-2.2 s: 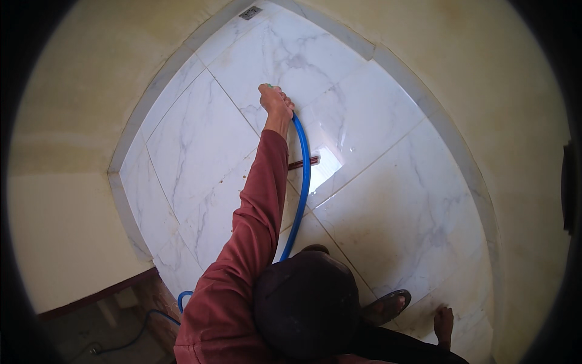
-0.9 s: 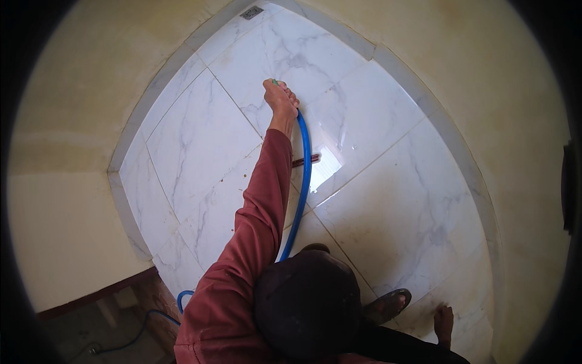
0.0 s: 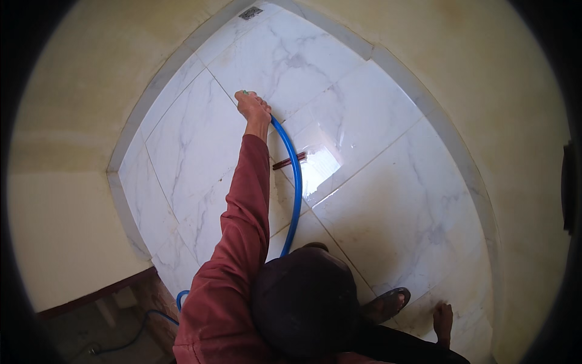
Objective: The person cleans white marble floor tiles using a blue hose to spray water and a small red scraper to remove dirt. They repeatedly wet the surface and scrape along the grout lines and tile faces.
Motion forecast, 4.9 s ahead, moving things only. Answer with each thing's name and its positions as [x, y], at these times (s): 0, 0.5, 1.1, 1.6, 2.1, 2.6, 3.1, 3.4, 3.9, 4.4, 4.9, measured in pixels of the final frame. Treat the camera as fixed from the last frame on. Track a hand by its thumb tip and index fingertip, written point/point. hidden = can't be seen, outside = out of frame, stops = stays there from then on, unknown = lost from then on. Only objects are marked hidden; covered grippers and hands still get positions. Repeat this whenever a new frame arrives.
blue hose with green tip: [296, 167] [285, 178] [286, 178] [284, 178] [284, 176] [287, 175] [286, 174] [286, 172] [287, 173] [288, 235] [359, 195]
left hand: [241, 91]/[251, 98] [216, 113]/[223, 118] [228, 107]/[236, 112] [223, 111]/[230, 118] [233, 98]/[241, 104] [244, 95]/[251, 103] [239, 94]/[247, 101] [243, 89]/[252, 98] [255, 84]/[264, 93] [373, 131]/[362, 145] [421, 199]/[405, 199]

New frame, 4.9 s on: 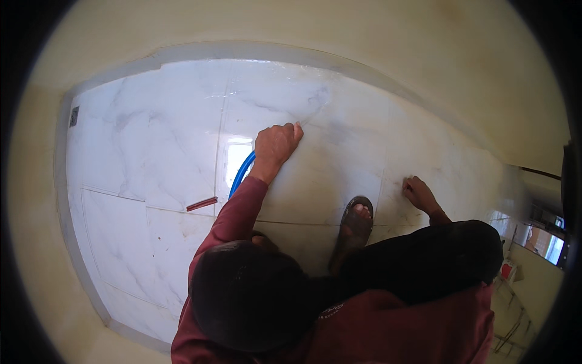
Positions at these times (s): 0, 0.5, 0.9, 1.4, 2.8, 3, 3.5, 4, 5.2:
blue hose with green tip: [240, 175] [343, 128] [301, 169] [301, 169] [301, 169] [301, 169] [301, 169] [301, 169] [412, 172]
small red scraper: [202, 204] [202, 204] hidden hidden [337, 184] [360, 178] [362, 187] [379, 167] [402, 169]
left hand: [295, 125]/[285, 137] [347, 132]/[338, 127] [199, 191]/[195, 180] [188, 176]/[184, 165] [362, 183]/[364, 186] [367, 180]/[366, 187] [366, 185]/[367, 190] [408, 172]/[400, 170] [382, 171]/[391, 163]
right hand: [405, 190]/[407, 188] [408, 213]/[411, 212] [421, 223]/[422, 219] [417, 221]/[419, 219] [373, 193]/[371, 191] [376, 198]/[378, 186] [369, 200]/[372, 189] [413, 180]/[412, 179] [413, 171]/[416, 166]

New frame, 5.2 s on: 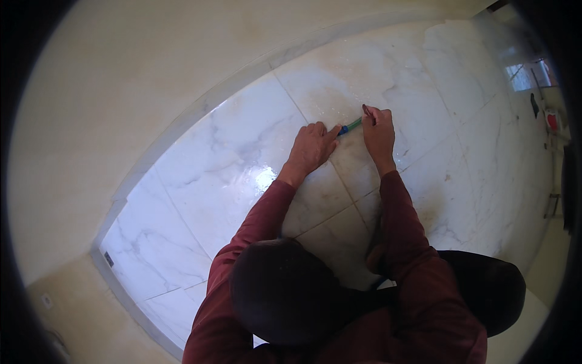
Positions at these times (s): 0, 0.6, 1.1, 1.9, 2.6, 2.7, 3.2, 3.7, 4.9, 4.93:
blue hose with green tip: [344, 130] [345, 201] stops
small red scraper: [368, 114] [380, 72] [336, 118] [302, 75] [307, 85] [294, 87] [297, 122] [289, 54] [210, 102] [221, 95]
left hand: [330, 144]/[333, 129] [269, 194]/[264, 173] [219, 210]/[206, 195] [222, 210]/[209, 195] [221, 209]/[209, 193] [220, 211]/[208, 195] [216, 211]/[204, 194] [220, 213]/[207, 198] stops
right hand: [363, 117]/[363, 109] [350, 87]/[362, 75] [325, 140]/[331, 124] [292, 105]/[289, 88] [291, 114]/[295, 92] [275, 118]/[283, 96] [301, 134]/[302, 122] [292, 49]/[297, 51] [211, 98]/[214, 102] [218, 93]/[220, 97]

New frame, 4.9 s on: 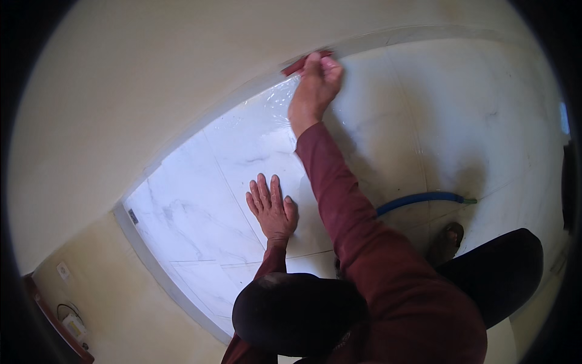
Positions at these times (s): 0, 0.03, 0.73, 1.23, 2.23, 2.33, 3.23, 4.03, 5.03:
small red scraper: [305, 63] [322, 57] [327, 53] [242, 88] [345, 46] [304, 61] [401, 34] [474, 38] [396, 42]
right hand: [308, 58]/[309, 63] [319, 54]/[320, 59] [290, 65]/[295, 72] [248, 81]/[251, 86] [338, 45]/[338, 50] [313, 55]/[318, 61] [408, 28]/[409, 33] [476, 35]/[474, 37] [402, 39]/[404, 40]

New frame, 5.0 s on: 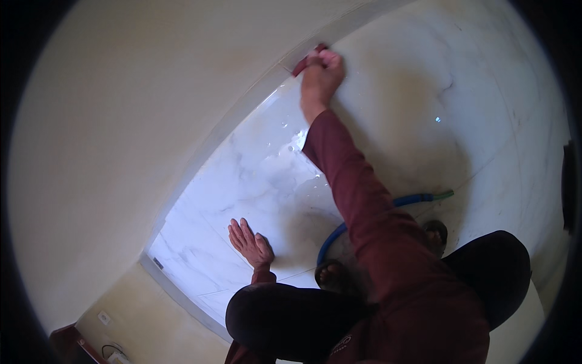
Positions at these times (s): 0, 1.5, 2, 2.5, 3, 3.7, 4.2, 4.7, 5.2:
small red scraper: [307, 60] [232, 117] [196, 162] [252, 143] [255, 168] [242, 143] [293, 245] [282, 226] [242, 261]
left hand: [257, 235]/[242, 221] [262, 229]/[246, 215] [270, 228]/[254, 214] [264, 224]/[249, 208] [259, 219]/[243, 205] [257, 216]/[242, 203] [279, 240]/[284, 236] [289, 231]/[272, 220] [264, 254]/[242, 255]
right hand: [312, 54]/[316, 54] [201, 135]/[237, 109] [182, 172]/[196, 157] [262, 154]/[254, 146] [273, 174]/[258, 164] [261, 155]/[252, 148] [279, 237]/[284, 234] [363, 185]/[374, 170] [470, 178]/[475, 176]

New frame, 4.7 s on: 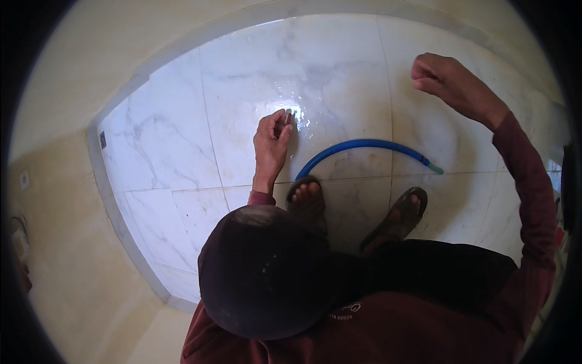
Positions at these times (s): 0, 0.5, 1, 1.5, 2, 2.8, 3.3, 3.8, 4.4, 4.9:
small red scraper: [286, 120] [211, 148] [201, 94] [207, 98] [298, 112] [296, 77] [350, 35] [205, 64] [236, 19] [239, 22]
left hand: [289, 129]/[280, 108] [239, 150]/[215, 141] [245, 99]/[224, 88] [231, 104]/[211, 93] [322, 137]/[318, 112] [316, 99]/[307, 73] [372, 59]/[366, 37] [206, 67]/[201, 66] [235, 14]/[218, 22] [244, 15]/[225, 26]
right hand: [421, 83]/[430, 79] [471, 151]/[474, 154] [449, 160]/[450, 160] [439, 141]/[438, 143] [437, 141]/[436, 142] [439, 122]/[437, 123] [426, 102]/[423, 103] [502, 121]/[504, 122] [463, 91]/[472, 90] [460, 92]/[471, 90]

